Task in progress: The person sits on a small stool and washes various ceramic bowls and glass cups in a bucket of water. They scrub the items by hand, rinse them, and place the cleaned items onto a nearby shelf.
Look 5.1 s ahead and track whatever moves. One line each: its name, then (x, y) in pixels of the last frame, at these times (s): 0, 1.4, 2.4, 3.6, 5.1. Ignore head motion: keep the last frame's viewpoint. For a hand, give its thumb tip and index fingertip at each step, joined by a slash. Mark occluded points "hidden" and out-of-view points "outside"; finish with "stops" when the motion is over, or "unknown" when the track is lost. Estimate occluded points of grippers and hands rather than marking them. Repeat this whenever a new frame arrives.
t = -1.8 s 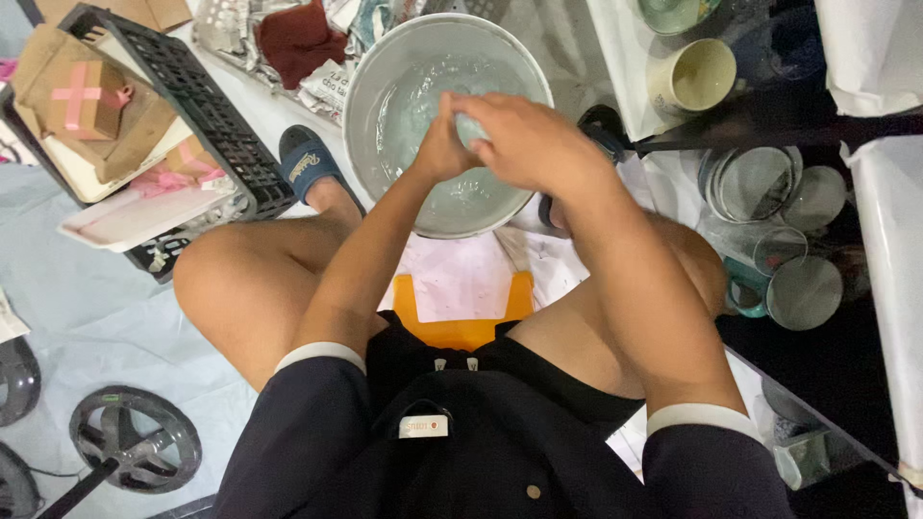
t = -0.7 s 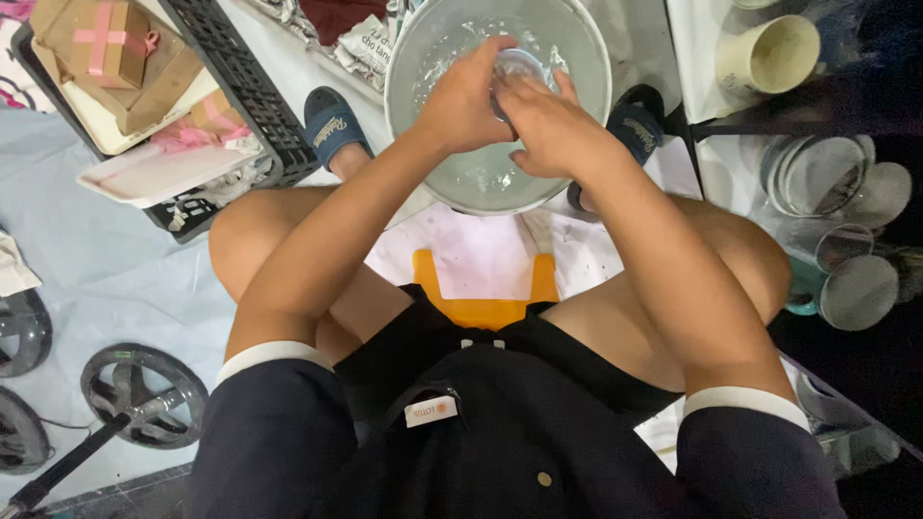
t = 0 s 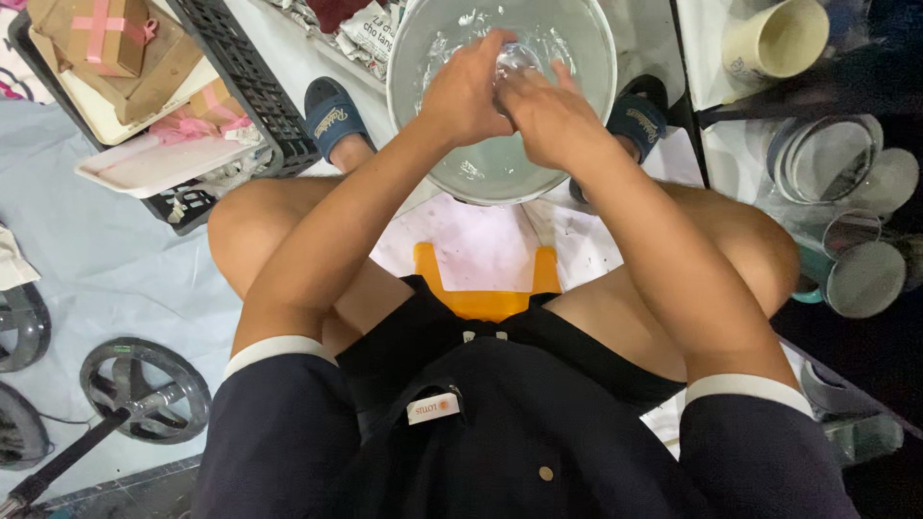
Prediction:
blue-and-white ceramic cup: (513, 72) (491, 80) hidden (509, 115) (516, 86)
left hand: (509, 124)/(509, 40) (479, 121)/(487, 41) (465, 126)/(461, 109) (507, 153)/(523, 90) (516, 131)/(501, 57)
right hand: (530, 123)/(498, 91) (562, 110)/(527, 71) (547, 124)/(522, 89) (551, 124)/(524, 80) (535, 143)/(496, 106)

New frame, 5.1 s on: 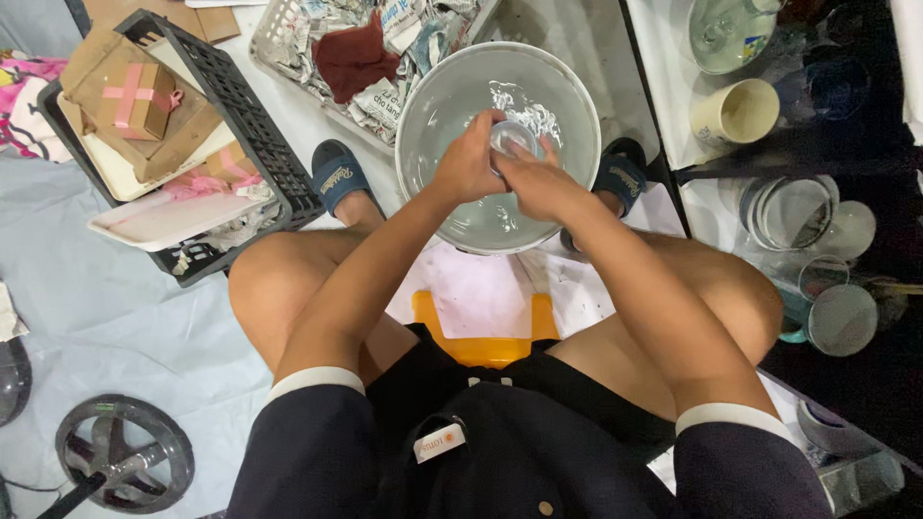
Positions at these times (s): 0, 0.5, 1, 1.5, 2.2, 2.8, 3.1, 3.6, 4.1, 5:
blue-and-white ceramic cup: (512, 144) (512, 139) (500, 136) (481, 144) (474, 174) (522, 166) (535, 144) (513, 156) (507, 147) (506, 135)
left hand: (513, 183)/(499, 120) (519, 173)/(504, 114) (502, 170)/(488, 103) (477, 180)/(484, 117) (459, 167)/(454, 149) (519, 196)/(516, 140) (539, 181)/(527, 117) (519, 194)/(504, 125) (513, 185)/(491, 114) (504, 182)/(485, 113)
right hand: (530, 194)/(494, 160) (517, 176)/(496, 141) (528, 175)/(509, 147) (537, 168)/(517, 146) (550, 176)/(538, 144) (559, 169)/(548, 149) (572, 160)/(559, 154) (539, 175)/(515, 159) (509, 191)/(499, 178) (518, 175)/(494, 167)

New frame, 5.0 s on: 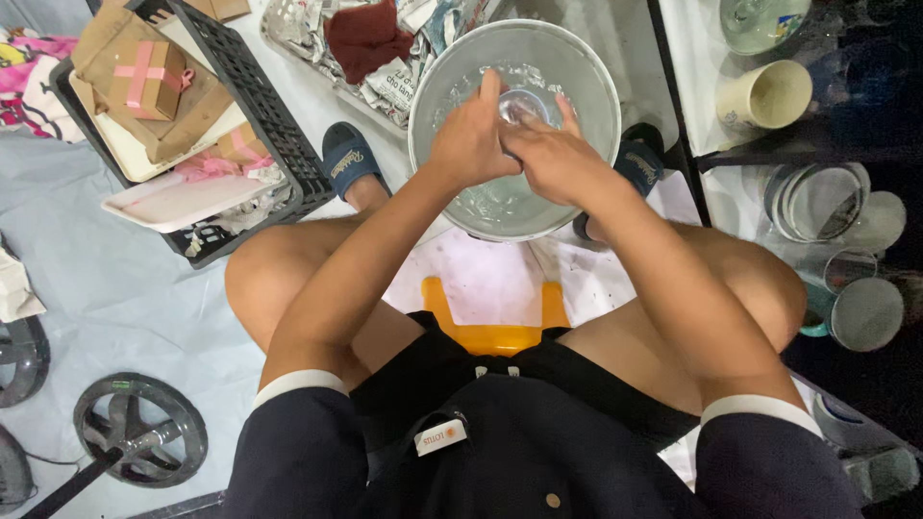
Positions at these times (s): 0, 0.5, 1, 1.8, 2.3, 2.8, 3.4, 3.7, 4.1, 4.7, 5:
blue-and-white ceramic cup: (521, 115) (515, 120) (502, 120) (511, 139) (515, 147) (538, 124) (522, 121) (512, 129) (505, 117) (509, 121) (515, 114)
left hand: (518, 165)/(500, 91) (510, 157)/(502, 89) (489, 156)/(511, 90) (487, 137)/(488, 120) (514, 173)/(508, 123) (543, 160)/(529, 95) (520, 163)/(511, 89) (513, 168)/(504, 92) (505, 158)/(495, 81) (507, 161)/(505, 87) (507, 156)/(507, 82)
right hand: (532, 157)/(507, 148) (547, 147)/(523, 131) (554, 149)/(538, 124) (551, 155)/(537, 123) (565, 150)/(546, 112) (584, 132)/(552, 109) (542, 171)/(507, 152) (529, 158)/(500, 118) (544, 159)/(504, 136) (541, 155)/(510, 136) (535, 164)/(489, 134)

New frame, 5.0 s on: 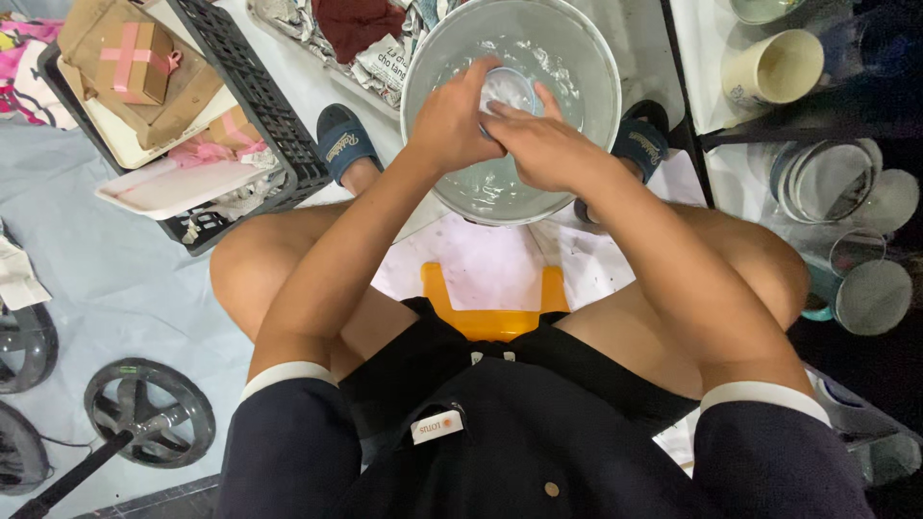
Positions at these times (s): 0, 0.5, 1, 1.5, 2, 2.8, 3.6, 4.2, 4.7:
blue-and-white ceramic cup: (506, 98) (517, 99) (510, 113) (507, 111) (518, 112) (534, 114) (509, 106) stops
left hand: (500, 143)/(496, 64) (514, 145)/(504, 62) (507, 148)/(513, 71) (494, 144)/(511, 79) (505, 111)/(501, 95) (529, 152)/(532, 83) (509, 145)/(497, 69) stops
right hand: (529, 149)/(481, 119) (535, 148)/(488, 114) (578, 121)/(540, 97) (572, 121)/(544, 95) (575, 129)/(553, 99) (574, 119)/(552, 104) (535, 148)/(493, 125) (538, 151)/(508, 139) (532, 149)/(491, 117)

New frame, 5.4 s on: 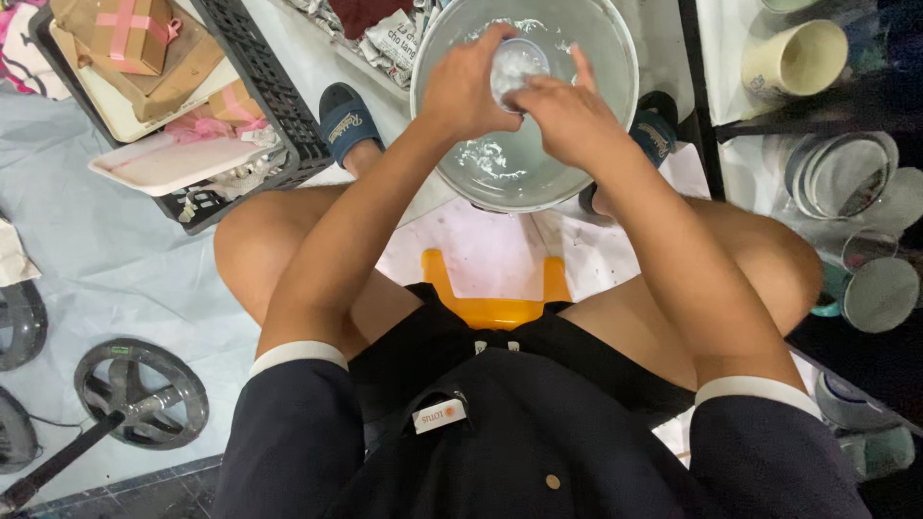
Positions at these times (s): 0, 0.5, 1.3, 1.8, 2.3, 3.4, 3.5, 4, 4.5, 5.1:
blue-and-white ceramic cup: (518, 74) (519, 72) (513, 76) (513, 79) (492, 88) (566, 48) outside outside hidden hidden
left hand: (514, 117)/(511, 38) (508, 116)/(510, 30) (509, 120)/(507, 36) (505, 129)/(503, 46) (476, 131)/(496, 61) (570, 97)/outside (616, 44)/outside unknown
right hand: (554, 119)/(513, 102) (547, 127)/(495, 99) (537, 104)/(512, 92) (543, 141)/(500, 121) (587, 122)/(540, 88) (720, 7)/outside outside (902, 126)/(907, 124) outside outside

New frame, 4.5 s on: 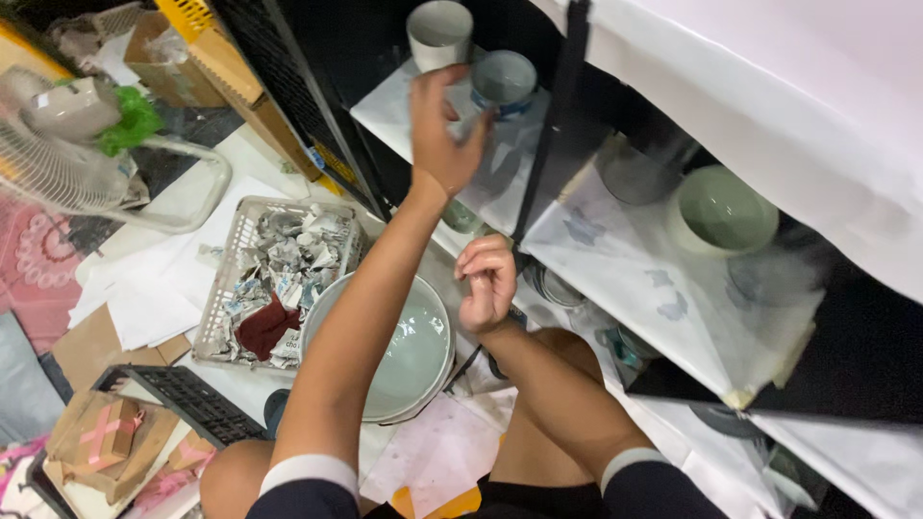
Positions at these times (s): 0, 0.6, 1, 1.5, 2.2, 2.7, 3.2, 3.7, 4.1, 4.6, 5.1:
pale green ceramic bowl: (721, 212) (721, 212) (656, 231) (472, 294) (403, 300) (424, 332) (396, 331) (371, 324) (351, 316) (347, 309) (343, 312)
left hand: (490, 116)/(461, 72) (667, 274)/(688, 230) (634, 280)/(636, 262) (430, 359)/(439, 349) (327, 340)/(318, 318) (334, 332)/(322, 312) (336, 350)/(325, 313) (364, 362)/(343, 302) (362, 350)/(329, 297) (352, 346)/(320, 295) (352, 347)/(321, 296)
right hand: (477, 267)/(472, 268) (592, 330)/(617, 332) (581, 349)/(607, 346) (506, 303)/(487, 276) (412, 297)/(403, 275) (435, 325)/(431, 310) (405, 332)/(399, 328) (384, 323)/(383, 315) (375, 309)/(353, 303) (377, 337)/(351, 339) (377, 341)/(333, 332)

